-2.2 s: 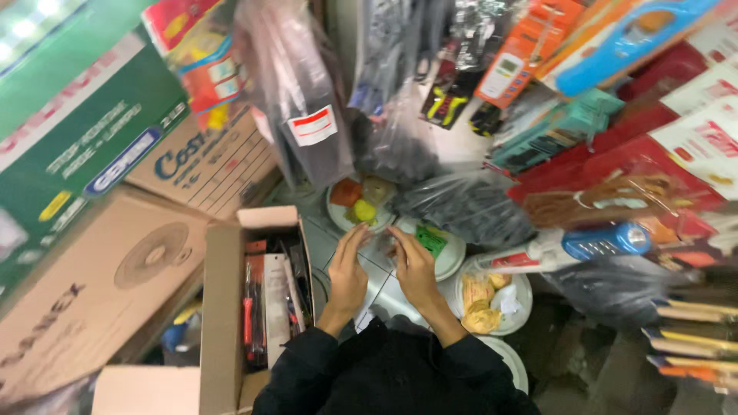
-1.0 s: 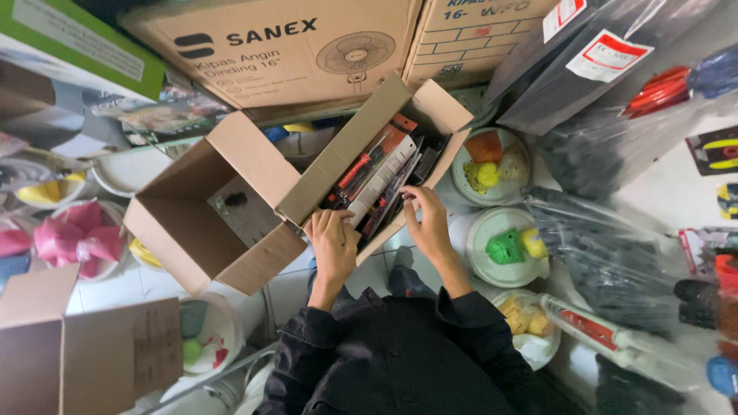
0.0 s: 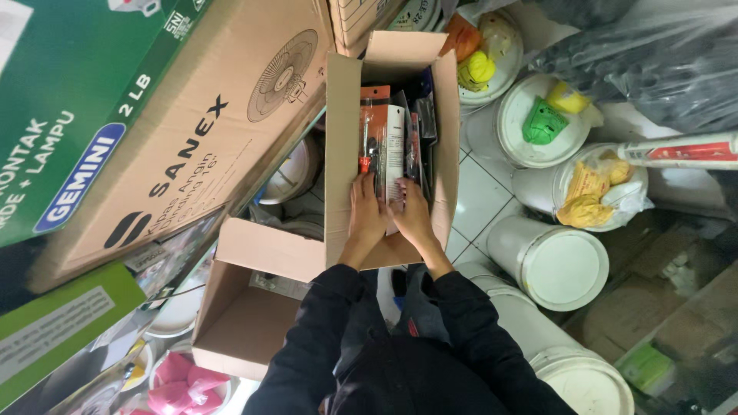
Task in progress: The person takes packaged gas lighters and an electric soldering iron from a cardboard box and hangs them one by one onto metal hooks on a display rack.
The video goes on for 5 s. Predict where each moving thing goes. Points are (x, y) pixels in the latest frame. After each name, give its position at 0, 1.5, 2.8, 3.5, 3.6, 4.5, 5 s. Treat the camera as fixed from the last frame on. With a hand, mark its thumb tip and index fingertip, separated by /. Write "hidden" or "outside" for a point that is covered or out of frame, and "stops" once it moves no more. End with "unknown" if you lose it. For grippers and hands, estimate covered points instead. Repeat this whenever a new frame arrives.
orange soldering iron pack with white back: (394, 161) (377, 164) (346, 188) (436, 188) (476, 180) (677, 202) outside
orange soldering iron pack: (371, 141) (410, 156) (378, 162) stops
left hand: (381, 202)/(371, 173) (379, 204)/(359, 177) (352, 213)/(375, 190) (450, 205)/(451, 196) (485, 205)/(484, 199) (695, 211)/(693, 182) outside
right hand: (393, 200)/(399, 180) (427, 182)/(429, 162) (424, 191)/(421, 170) (487, 191)/(476, 171) (514, 187)/(505, 163) (696, 191)/(680, 191) outside

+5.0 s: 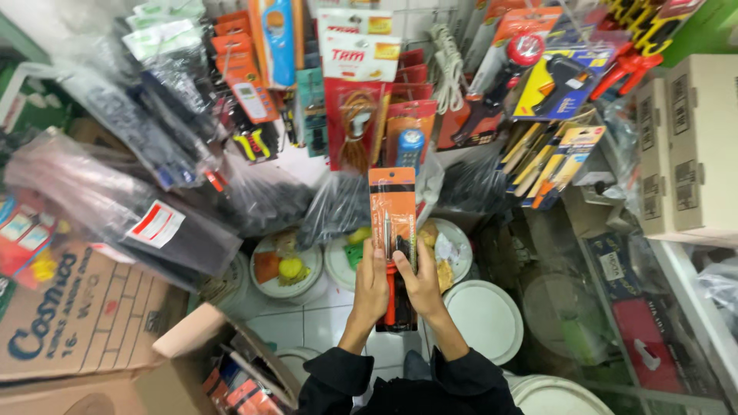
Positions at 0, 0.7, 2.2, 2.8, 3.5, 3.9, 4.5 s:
orange soldering iron pack with white back: (394, 249) (462, 120) (472, 34) (470, 25) (468, 33) (472, 50) (454, 25)
left hand: (379, 249)/(389, 242) (445, 68)/(437, 31) outside outside outside outside outside
right hand: (397, 253)/(398, 240) (465, 122)/(470, 95) outside outside outside outside outside

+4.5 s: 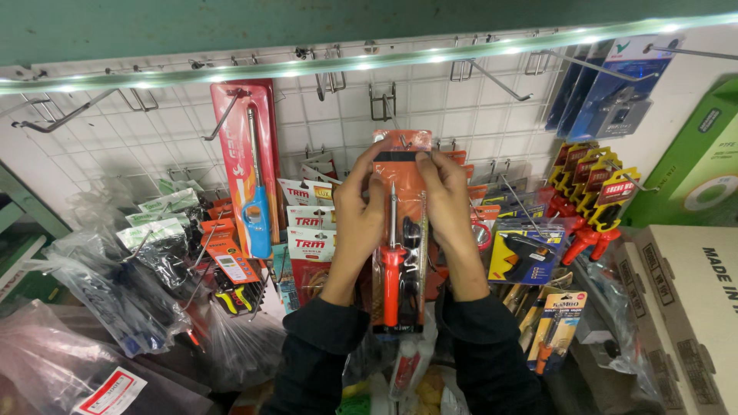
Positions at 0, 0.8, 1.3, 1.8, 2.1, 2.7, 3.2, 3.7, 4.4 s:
orange soldering iron pack with white back: (400, 231) (387, 169) (386, 154) (385, 144) (377, 134) (376, 116) (368, 94) stops
left hand: (376, 179)/(385, 140) (396, 185)/(367, 135) (396, 180)/(356, 130) (396, 174)/(351, 121) (406, 167)/(353, 123) (408, 156)/(350, 113) (408, 133)/(347, 89) (409, 142)/(350, 101) (408, 139)/(349, 98)
right hand: (422, 156)/(408, 157) (402, 112)/(402, 123) (399, 113)/(400, 129) (399, 115)/(398, 114) (382, 116)/(394, 99) (388, 94)/(384, 83) (383, 57)/(377, 54) (379, 69)/(377, 58) (380, 75)/(379, 55)

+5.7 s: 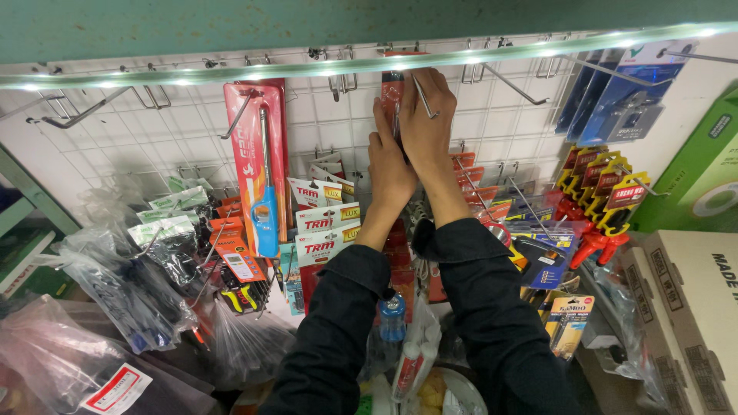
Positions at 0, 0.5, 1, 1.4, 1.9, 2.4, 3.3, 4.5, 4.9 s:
orange soldering iron pack with white back: (393, 110) (399, 111) (398, 112) (397, 117) (403, 125) (403, 132) (392, 131) (398, 132) (400, 137)
left hand: (421, 152)/(372, 102) (422, 153)/(382, 102) (405, 157)/(375, 105) (408, 166)/(373, 130) (411, 188)/(369, 151) (391, 207)/(361, 176) (390, 194)/(375, 177) (393, 192)/(377, 180) (397, 221)/(376, 194)
right hand: (411, 77)/(406, 64) (417, 75)/(405, 60) (416, 76)/(414, 59) (417, 80)/(416, 66) (415, 156)/(426, 119) (428, 195)/(443, 155) (414, 83)/(405, 80) (411, 127)/(407, 88) (419, 194)/(429, 161)

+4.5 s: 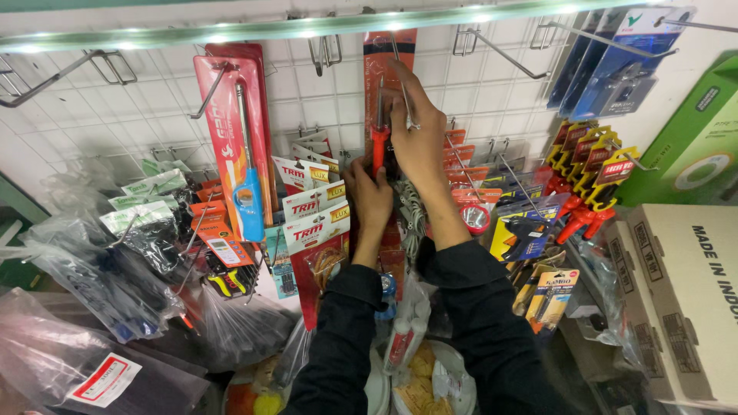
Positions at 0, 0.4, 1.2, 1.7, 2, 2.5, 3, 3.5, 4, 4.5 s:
orange soldering iron pack with white back: (385, 106) (388, 111) (388, 111) (388, 111) (388, 111) (386, 109) (384, 110) (382, 109) (383, 104) (386, 146)
left hand: (381, 170)/(364, 158) (386, 200)/(364, 172) (369, 336)/(366, 312) (380, 238)/(375, 211) (383, 179)/(373, 149) (382, 148)/(358, 116) (385, 163)/(358, 130) (387, 162)/(360, 128) (391, 170)/(363, 133) (383, 327)/(380, 296)
right hand: (399, 101)/(395, 57) (408, 171)/(418, 137) (402, 318)/(394, 297) (405, 151)/(429, 110) (400, 94)/(409, 66) (405, 64)/(405, 40) (399, 73)/(399, 63) (400, 42)/(399, 36) (399, 86)/(402, 73) (397, 307)/(388, 289)

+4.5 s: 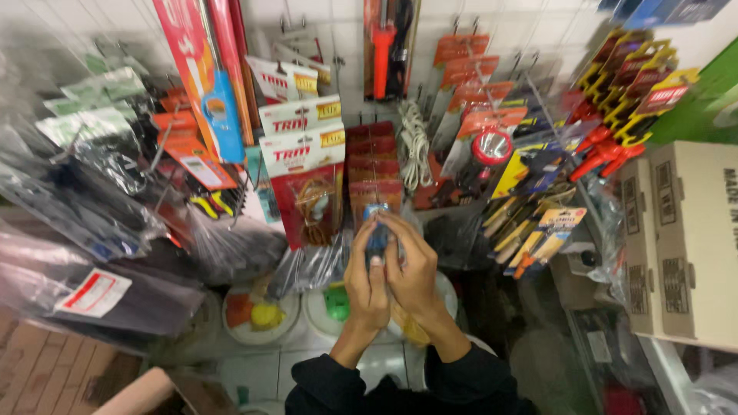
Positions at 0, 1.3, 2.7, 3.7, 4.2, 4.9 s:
orange soldering iron pack: hidden outside outside outside outside (361, 340)
orange soldering iron pack: hidden outside outside outside (329, 408) (390, 302)
left hand: (374, 257)/(372, 225) outside outside outside (290, 392)/(297, 383) (345, 281)/(348, 275)
right hand: (390, 237)/(381, 217) outside outside outside (337, 375)/(322, 367) (393, 249)/(384, 238)

